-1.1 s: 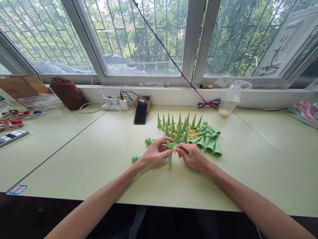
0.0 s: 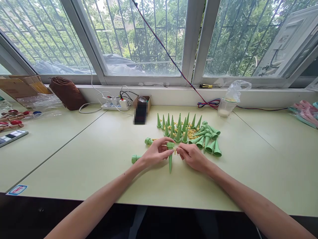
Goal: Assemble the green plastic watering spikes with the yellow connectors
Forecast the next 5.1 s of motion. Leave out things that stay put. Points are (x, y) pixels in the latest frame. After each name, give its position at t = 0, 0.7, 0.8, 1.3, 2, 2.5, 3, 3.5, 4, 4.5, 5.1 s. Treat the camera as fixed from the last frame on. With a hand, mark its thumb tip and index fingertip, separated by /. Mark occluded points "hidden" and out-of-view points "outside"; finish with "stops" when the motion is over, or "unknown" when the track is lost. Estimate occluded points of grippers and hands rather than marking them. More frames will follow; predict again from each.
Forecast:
right hand: (177, 148)/(181, 157) (178, 147)/(181, 155) (178, 147)/(181, 156) (177, 149)/(178, 153) (176, 148)/(177, 149) (177, 148)/(176, 152) (176, 148)/(176, 148) (177, 146)/(175, 149) (176, 148)/(174, 149) (178, 147)/(179, 155) (177, 148)/(178, 153)

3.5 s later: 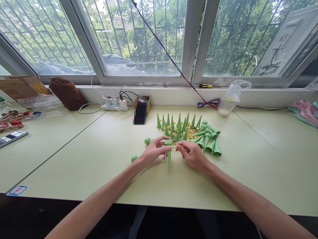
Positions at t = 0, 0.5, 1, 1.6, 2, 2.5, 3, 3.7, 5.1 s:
right hand: (177, 146)/(175, 149) (176, 148)/(174, 149) (177, 146)/(179, 155) (176, 148)/(178, 153) (177, 148)/(179, 154) (176, 149)/(179, 155) (175, 150)/(177, 152) (177, 147)/(179, 154) (176, 150)/(177, 151)

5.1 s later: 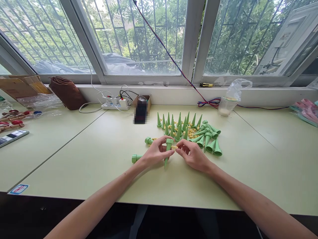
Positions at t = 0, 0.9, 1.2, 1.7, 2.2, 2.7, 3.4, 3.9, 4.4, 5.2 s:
right hand: (176, 149)/(177, 150) (178, 148)/(180, 154) (176, 149)/(177, 151) (177, 148)/(178, 154) (176, 148)/(176, 151) (177, 149)/(178, 154) stops

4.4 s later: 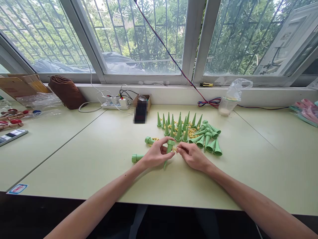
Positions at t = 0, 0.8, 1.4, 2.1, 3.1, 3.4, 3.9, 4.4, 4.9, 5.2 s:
green plastic watering spike: (168, 151) (167, 149) (168, 150) (168, 150) (172, 144) (170, 146) (155, 127) (158, 127) stops
small yellow connector: (175, 149) (174, 147) (174, 149) (174, 149) (178, 143) (177, 144) (157, 125) hidden hidden hidden
left hand: (174, 153)/(175, 143) (175, 150)/(174, 140) (175, 152)/(175, 142) (175, 152)/(175, 142) (172, 149)/(174, 139) (171, 147)/(173, 146) (159, 127)/(155, 130) (162, 127)/(156, 130) (155, 134)/(153, 133) (151, 144)/(154, 141)
right hand: (178, 149)/(181, 155) (177, 147)/(179, 155) (178, 148)/(181, 156) (176, 148)/(182, 157) (180, 140)/(183, 152) (179, 140)/(183, 153) (176, 147)/(181, 152) (175, 148)/(188, 154) (177, 147)/(180, 151) (176, 150)/(183, 155)

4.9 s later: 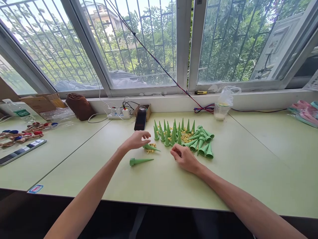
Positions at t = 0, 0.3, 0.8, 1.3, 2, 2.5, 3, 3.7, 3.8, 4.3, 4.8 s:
green plastic watering spike: (151, 148) (151, 147) (148, 143) (147, 145) (149, 143) (164, 144) (164, 145) (165, 146) (167, 145) (167, 148) (170, 150)
left hand: (152, 140)/(151, 139) (149, 149)/(152, 147) (145, 145)/(148, 146) (150, 151)/(148, 151) (157, 149)/(152, 150) (172, 149)/(172, 146) (166, 138)/(170, 145) (169, 143)/(168, 148) (169, 144)/(170, 147) (170, 148)/(164, 152) (170, 151)/(165, 154)

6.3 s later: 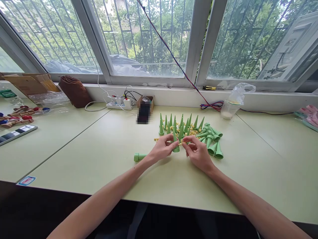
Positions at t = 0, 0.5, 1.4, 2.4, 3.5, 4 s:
right hand: (183, 144)/(183, 142) (183, 144)/(183, 142) (183, 144)/(184, 141) (181, 146)/(181, 143) (180, 148)/(178, 142) (179, 149)/(178, 147)

